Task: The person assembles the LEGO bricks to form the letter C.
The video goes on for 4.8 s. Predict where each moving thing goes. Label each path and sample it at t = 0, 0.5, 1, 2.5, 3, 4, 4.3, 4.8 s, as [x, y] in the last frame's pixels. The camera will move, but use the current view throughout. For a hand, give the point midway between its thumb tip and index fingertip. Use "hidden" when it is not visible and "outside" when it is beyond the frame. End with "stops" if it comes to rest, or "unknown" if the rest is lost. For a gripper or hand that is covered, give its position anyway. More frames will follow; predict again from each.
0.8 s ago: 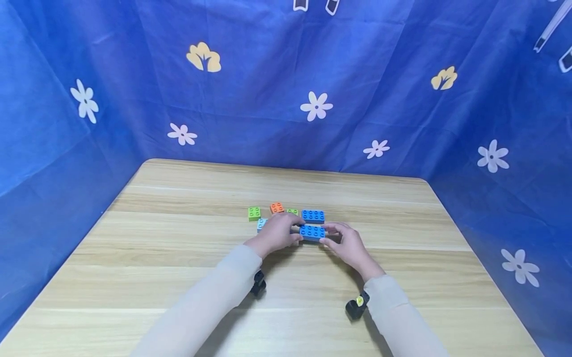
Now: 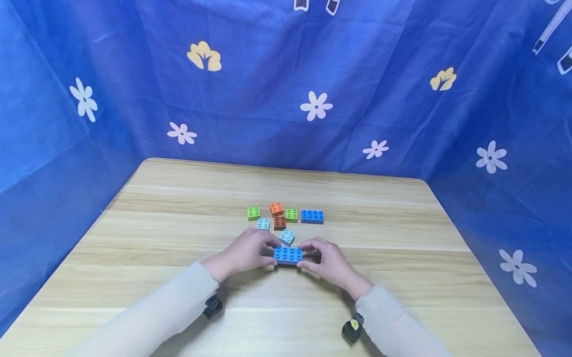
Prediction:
long blue brick: [289, 256] [281, 272] [281, 276] stops
light blue square brick: [287, 237] [287, 237] [287, 237] [287, 237] [287, 237] [298, 262] [297, 269] [298, 272]
left hand: [264, 256] [256, 273] [255, 279] stops
right hand: [283, 258] [276, 274] [275, 279] [277, 241] [273, 238] [283, 265] [282, 271] [282, 275]

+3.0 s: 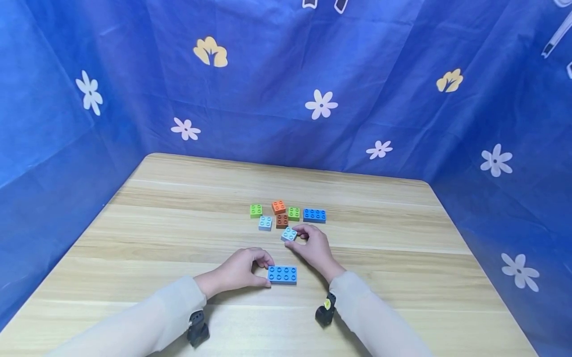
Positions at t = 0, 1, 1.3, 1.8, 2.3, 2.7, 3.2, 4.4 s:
light blue square brick: [289, 235] [300, 261] [299, 267] stops
right hand: [274, 236] [285, 263] [283, 270] [283, 273] stops

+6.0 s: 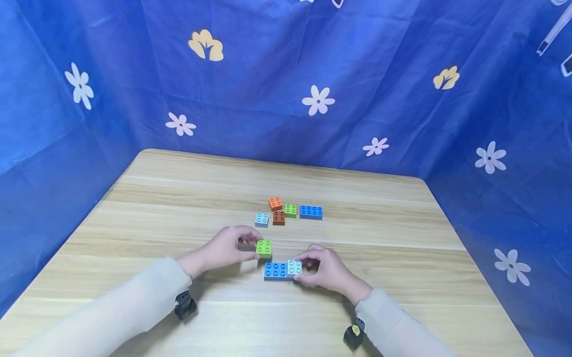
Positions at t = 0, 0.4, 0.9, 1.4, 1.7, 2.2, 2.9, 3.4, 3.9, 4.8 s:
lime green square brick: [264, 249] [266, 262] [266, 265] [266, 267] [266, 268] stops
left hand: [244, 250] [246, 264] [246, 269] [244, 271] [244, 272] [244, 272] [245, 272] [238, 251] [238, 230] [245, 219]

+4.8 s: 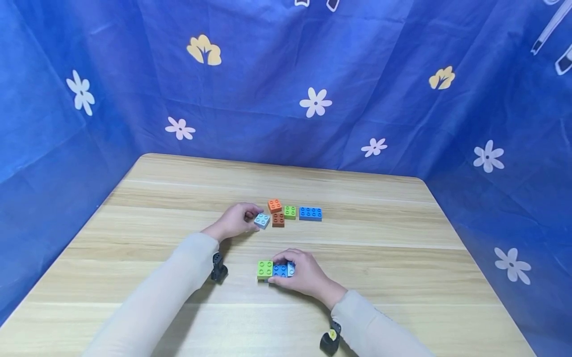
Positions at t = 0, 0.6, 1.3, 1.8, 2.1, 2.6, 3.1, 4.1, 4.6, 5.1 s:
light blue square brick: [262, 220] [257, 224] [258, 252] [264, 263] [266, 264] stops
left hand: [244, 221] [239, 226] [241, 256] [247, 267] [248, 268] [247, 271] [247, 272] [243, 261] [244, 218] [252, 204]

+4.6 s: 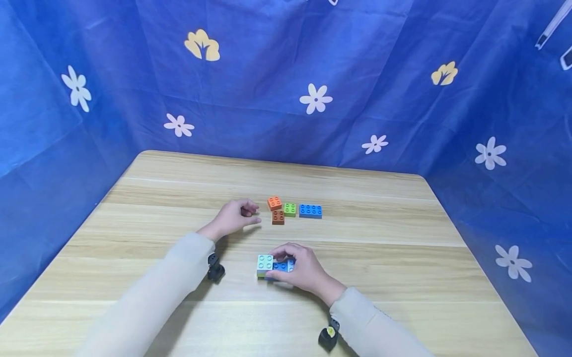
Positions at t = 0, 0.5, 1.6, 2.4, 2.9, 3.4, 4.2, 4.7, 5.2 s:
orange square brick: [274, 202] [274, 202] [266, 205] [265, 238] [266, 258] stops
left hand: [243, 215] [251, 202] [246, 204] [245, 238] [246, 260] [246, 263] [245, 264] [245, 264] [244, 259]

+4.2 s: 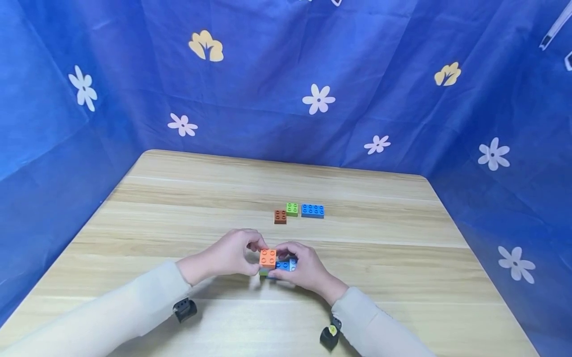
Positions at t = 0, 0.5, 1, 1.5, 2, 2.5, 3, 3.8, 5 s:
brown square brick: [281, 217] [281, 217] [281, 217] [281, 217] [281, 217] [280, 216] [270, 212] [268, 248] [269, 253]
left hand: [247, 262] [247, 262] [246, 257] [254, 227] [260, 215] [262, 216] [253, 213] [252, 250] [250, 258]

